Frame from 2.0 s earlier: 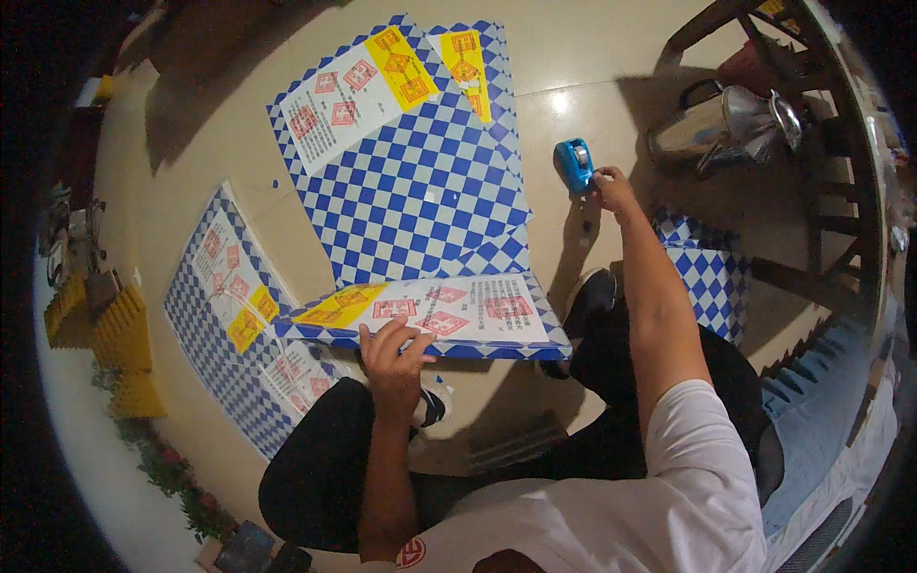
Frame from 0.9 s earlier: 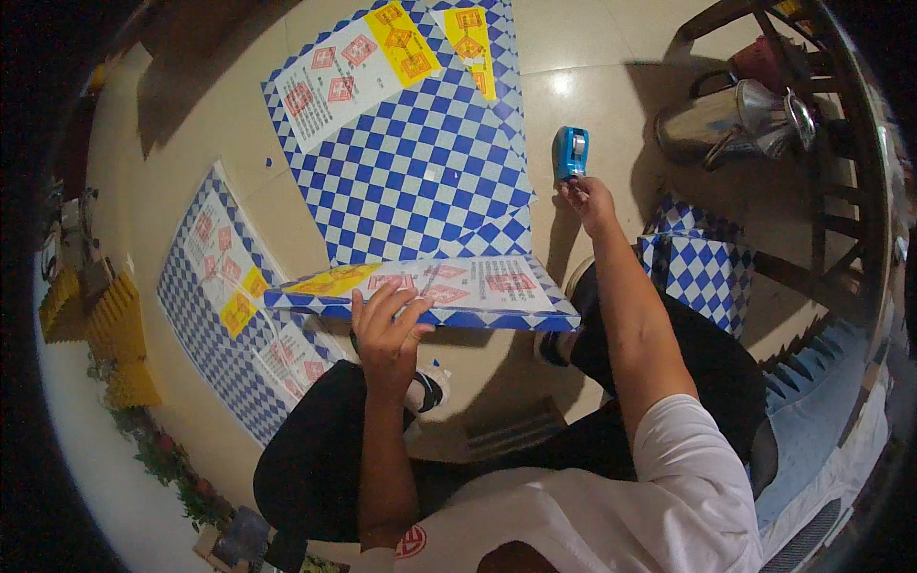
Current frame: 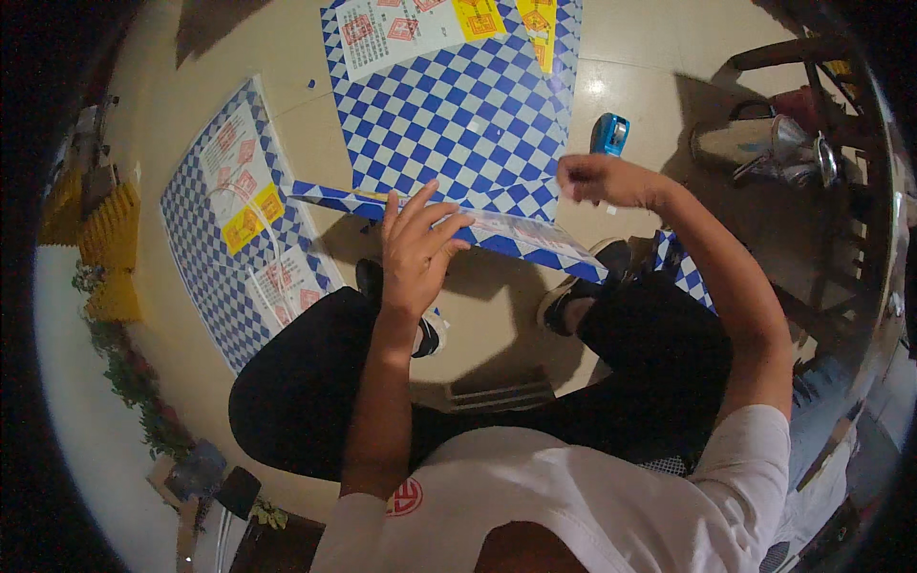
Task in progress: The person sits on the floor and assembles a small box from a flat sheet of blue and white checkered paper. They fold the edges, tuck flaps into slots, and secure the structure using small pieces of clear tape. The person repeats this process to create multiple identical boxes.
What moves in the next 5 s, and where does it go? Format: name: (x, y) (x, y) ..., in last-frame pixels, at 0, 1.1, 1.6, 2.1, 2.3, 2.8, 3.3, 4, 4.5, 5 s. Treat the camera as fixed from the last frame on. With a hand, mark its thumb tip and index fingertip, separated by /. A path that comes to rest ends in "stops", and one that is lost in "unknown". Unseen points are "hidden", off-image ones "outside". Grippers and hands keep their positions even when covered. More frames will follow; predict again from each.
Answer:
blue and white checkered paper box: (461, 229) (459, 229) (456, 227) (431, 213) (417, 210) (417, 230) (437, 280) (399, 374) (407, 386) (399, 417)
left hand: (459, 240)/(468, 219) (467, 238)/(473, 218) (464, 237)/(468, 217) (469, 233)/(473, 214) (463, 224)/(469, 203) (424, 219)/(429, 193) (391, 258)/(393, 236) (429, 407)/(406, 398) (436, 426)/(405, 401) (456, 435)/(449, 418)
right hand: (571, 195)/(569, 194) (550, 248)/(529, 235) (539, 247)/(511, 221) (524, 213)/(521, 186) (517, 236)/(508, 214) (533, 249)/(533, 225) (556, 321)/(558, 296) (479, 354)/(483, 329) (474, 380)/(475, 348) (474, 425)/(484, 391)

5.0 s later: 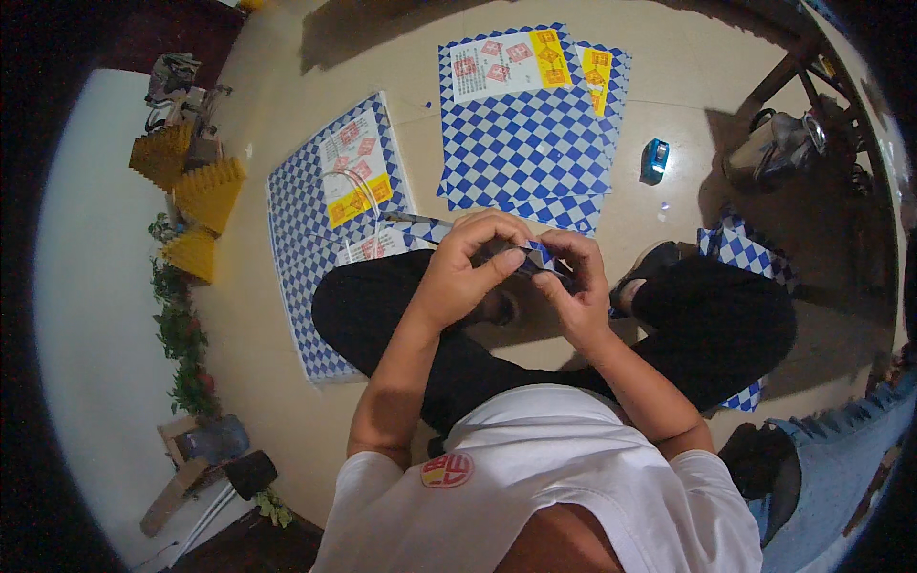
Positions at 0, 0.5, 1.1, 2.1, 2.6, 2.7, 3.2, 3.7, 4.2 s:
blue and white checkered paper box: (480, 248) (474, 237) (465, 233) (460, 238) (463, 230) stops
left hand: (522, 260)/(519, 249) (541, 255)/(538, 246) (534, 251)/(534, 242) (527, 244)/(523, 237) (532, 264)/(525, 242) (535, 262)/(525, 242) (539, 271)/(528, 252) (536, 267)/(524, 242) (533, 276)/(525, 242)
right hand: (535, 277)/(546, 246) (550, 259)/(560, 241) (548, 257)/(552, 240) (540, 263)/(545, 249) (549, 254)/(557, 249) (550, 254)/(558, 249) (554, 254)/(565, 248) (549, 255)/(551, 233) (542, 276)/(546, 248)

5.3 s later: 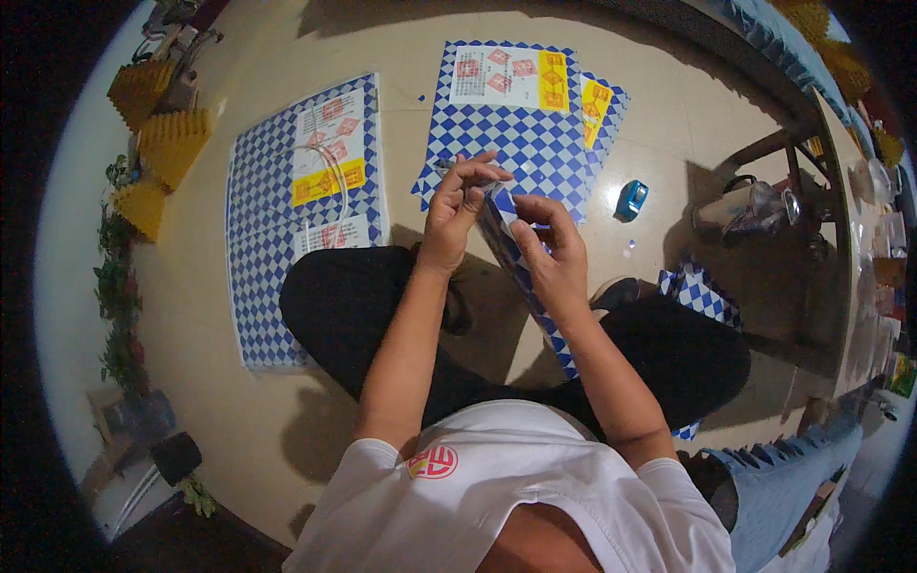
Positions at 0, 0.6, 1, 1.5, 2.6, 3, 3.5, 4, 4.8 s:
blue and white checkered paper box: (516, 265) (515, 278) (520, 272) (534, 192) (578, 227) (579, 228) (581, 226) (561, 224) (575, 227)
left hand: (484, 188)/(498, 173) (443, 163)/(461, 157) (479, 170)/(487, 150) (542, 248)/(546, 210) (559, 293)/(571, 270) (560, 298)/(578, 270) (565, 301)/(572, 279) (568, 310)/(571, 296) (577, 326)/(591, 312)
right hand: (515, 227)/(520, 201) (468, 188)/(468, 161) (489, 183)/(493, 157) (537, 259)/(544, 233) (553, 309)/(587, 285) (556, 313)/(590, 289) (559, 318)/(592, 294) (566, 318)/(602, 292) (582, 322)/(602, 302)

